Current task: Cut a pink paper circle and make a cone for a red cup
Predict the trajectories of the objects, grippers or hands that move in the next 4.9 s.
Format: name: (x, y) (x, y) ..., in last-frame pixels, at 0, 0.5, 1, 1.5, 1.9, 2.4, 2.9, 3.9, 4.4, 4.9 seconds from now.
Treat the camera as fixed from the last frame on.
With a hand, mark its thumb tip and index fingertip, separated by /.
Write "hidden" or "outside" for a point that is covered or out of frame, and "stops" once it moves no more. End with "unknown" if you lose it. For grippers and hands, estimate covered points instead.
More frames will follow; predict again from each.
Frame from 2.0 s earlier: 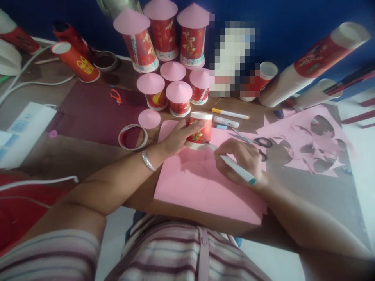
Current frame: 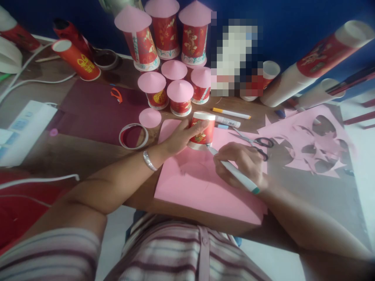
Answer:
left hand: (208, 120)/(209, 124) (208, 120)/(210, 124) (213, 124)/(204, 132) (216, 129)/(210, 129) (214, 127)/(209, 128) (213, 125)/(207, 129) (205, 115)/(208, 121) (208, 118)/(209, 121) stops

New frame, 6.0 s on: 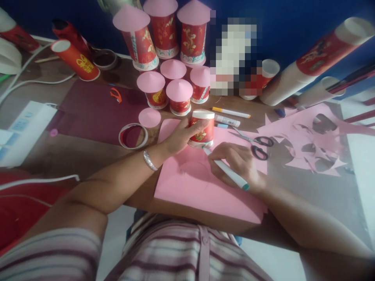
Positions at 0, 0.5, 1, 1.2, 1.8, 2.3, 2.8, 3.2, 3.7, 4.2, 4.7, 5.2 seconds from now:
white marker with green end: (227, 170) (234, 168) (233, 172) (232, 172) (236, 164) (235, 165) (232, 166) (231, 166) (232, 165) (233, 164) (230, 166) (232, 167)
left hand: (209, 120)/(207, 122) (210, 119)/(207, 123) (203, 115)/(205, 119) (206, 116)/(205, 119) (207, 117)/(202, 113) (203, 114)/(199, 111) (202, 112)/(201, 116) (203, 112)/(205, 114) (203, 113)/(204, 114) (201, 112)/(202, 114) (202, 113)/(205, 109) (203, 114)/(205, 111)
right hand: (214, 157)/(212, 163) (214, 159)/(216, 163) (216, 157)/(214, 166) (215, 157)/(214, 165) (218, 155)/(218, 158) (216, 155)/(217, 160) (218, 152)/(216, 159) (217, 153)/(215, 160) (220, 150)/(216, 158) (220, 149)/(218, 157) (219, 152)/(216, 160) (219, 153)/(217, 161)

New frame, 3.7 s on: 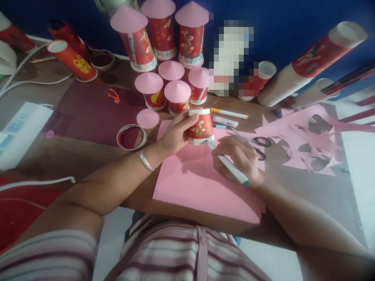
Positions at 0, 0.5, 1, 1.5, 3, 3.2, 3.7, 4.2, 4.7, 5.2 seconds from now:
white marker with green end: (230, 165) (231, 165) (228, 167) (229, 168) (229, 167) (229, 168) (229, 168) (229, 168) (231, 164) (242, 163)
left hand: (201, 114)/(202, 115) (199, 114)/(200, 115) (200, 114)/(203, 110) (201, 115)/(203, 112) (205, 118)/(206, 114) (204, 118)/(206, 114) (204, 118)/(206, 113) (205, 119)/(207, 113) (205, 121)/(207, 112) (203, 118)/(205, 112)
right hand: (218, 151)/(214, 159) (218, 150)/(216, 158) (217, 152)/(214, 161) (217, 154)/(215, 162) (216, 153)/(213, 161) (216, 153)/(214, 162) (217, 154)/(214, 162) (216, 155)/(213, 161) (215, 155)/(214, 159) (221, 152)/(221, 155)

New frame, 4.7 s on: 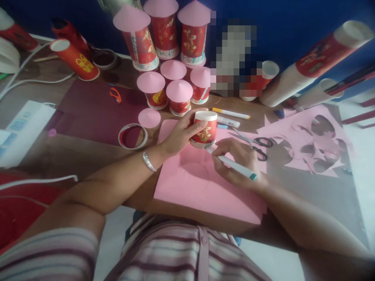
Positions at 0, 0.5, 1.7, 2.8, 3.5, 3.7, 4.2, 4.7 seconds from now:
white marker with green end: (233, 165) (244, 164) (227, 151) (238, 159) (234, 168) stops
left hand: (208, 121)/(209, 112) (205, 118)/(207, 112) (205, 120)/(209, 119) (203, 121)/(209, 120) (206, 122)/(210, 122) stops
right hand: (217, 155)/(216, 159) (223, 152)/(223, 155) (219, 145)/(212, 147) (221, 148)/(226, 148) (216, 155)/(219, 160) stops

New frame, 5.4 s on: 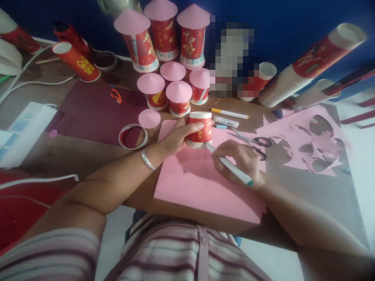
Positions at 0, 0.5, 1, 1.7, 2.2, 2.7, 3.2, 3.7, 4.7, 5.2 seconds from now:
left hand: (205, 123)/(210, 124) (205, 124)/(209, 123) (205, 123)/(210, 124) (206, 124)/(210, 124) (207, 125)/(211, 124) (209, 130)/(213, 127) (207, 127)/(212, 127) stops

